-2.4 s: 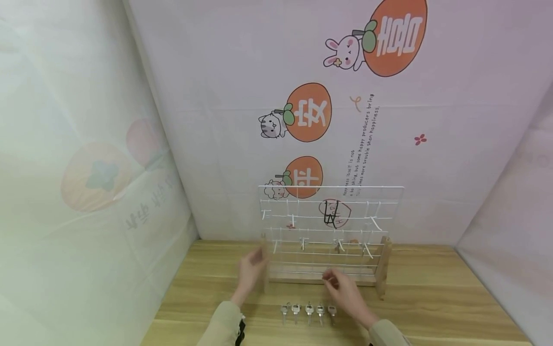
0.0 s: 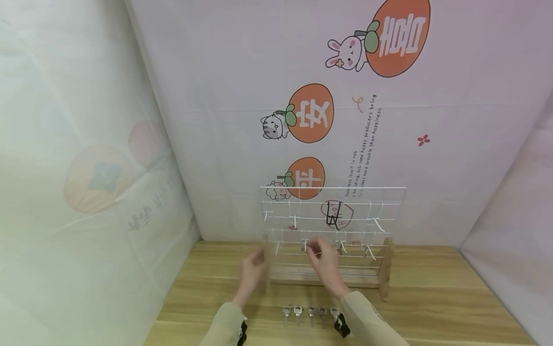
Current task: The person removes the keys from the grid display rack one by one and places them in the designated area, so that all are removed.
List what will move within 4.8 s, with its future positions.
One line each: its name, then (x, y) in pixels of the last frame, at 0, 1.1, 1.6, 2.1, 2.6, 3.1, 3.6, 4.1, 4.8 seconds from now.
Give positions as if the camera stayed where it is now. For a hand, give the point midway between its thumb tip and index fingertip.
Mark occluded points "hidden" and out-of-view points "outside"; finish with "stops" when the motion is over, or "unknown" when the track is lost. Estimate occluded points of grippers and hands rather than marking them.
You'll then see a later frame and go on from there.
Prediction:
silver key on a ring: (305, 248) (305, 255) (305, 258) (308, 262) (314, 272) (330, 285) (339, 297) (344, 309) (347, 313)
right hand: (312, 247) (312, 252) (313, 256) (316, 260) (324, 272) (340, 285) (350, 296) (355, 306) (358, 309)

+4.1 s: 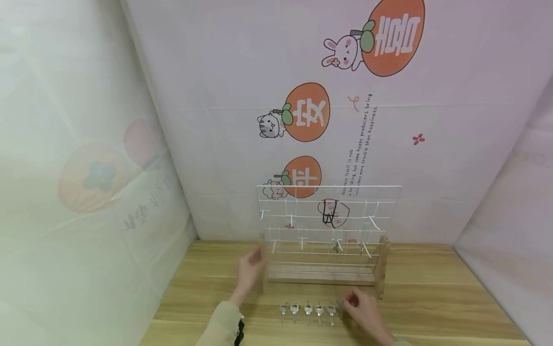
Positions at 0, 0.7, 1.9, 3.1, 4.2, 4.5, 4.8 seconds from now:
right hand: (351, 303) (354, 307) (353, 307) (354, 305) (349, 271) (347, 260) (346, 252)

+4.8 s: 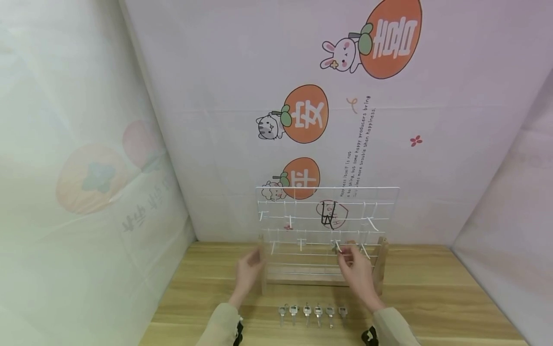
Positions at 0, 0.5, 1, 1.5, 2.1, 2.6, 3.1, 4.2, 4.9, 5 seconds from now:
silver key on a ring: (335, 248) (335, 248) (335, 250) (336, 253) (339, 259) (339, 263) (341, 271) (353, 298) (355, 310) (355, 310)
right hand: (345, 253) (344, 248) (343, 248) (343, 251) (346, 256) (349, 259) (351, 268) (364, 295) (367, 304) (366, 305)

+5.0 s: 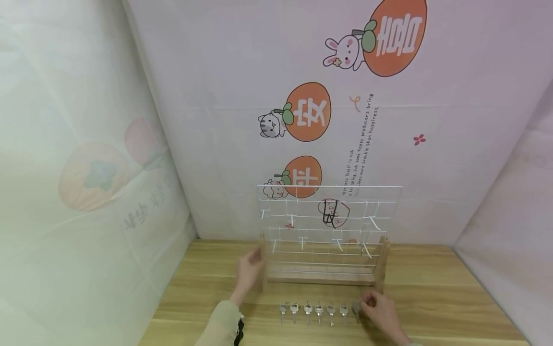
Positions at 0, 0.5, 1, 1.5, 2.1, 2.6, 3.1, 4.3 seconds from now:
right hand: (367, 304) (367, 306) (364, 305) (365, 306) (368, 307) (372, 295) (376, 275) (373, 250)

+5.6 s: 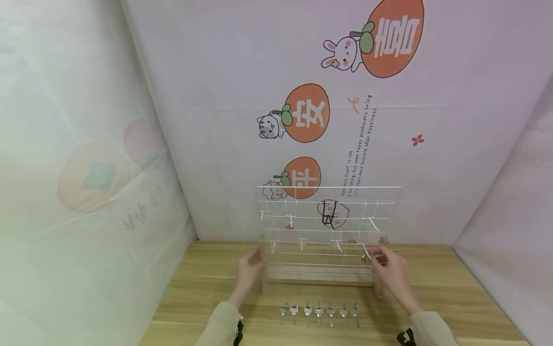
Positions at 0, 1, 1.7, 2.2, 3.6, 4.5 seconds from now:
silver key on a ring: (365, 258) (371, 269) (370, 277) (369, 289) (368, 313) (368, 314)
right hand: (374, 255) (379, 263) (382, 273) (380, 285) (379, 306) (377, 307)

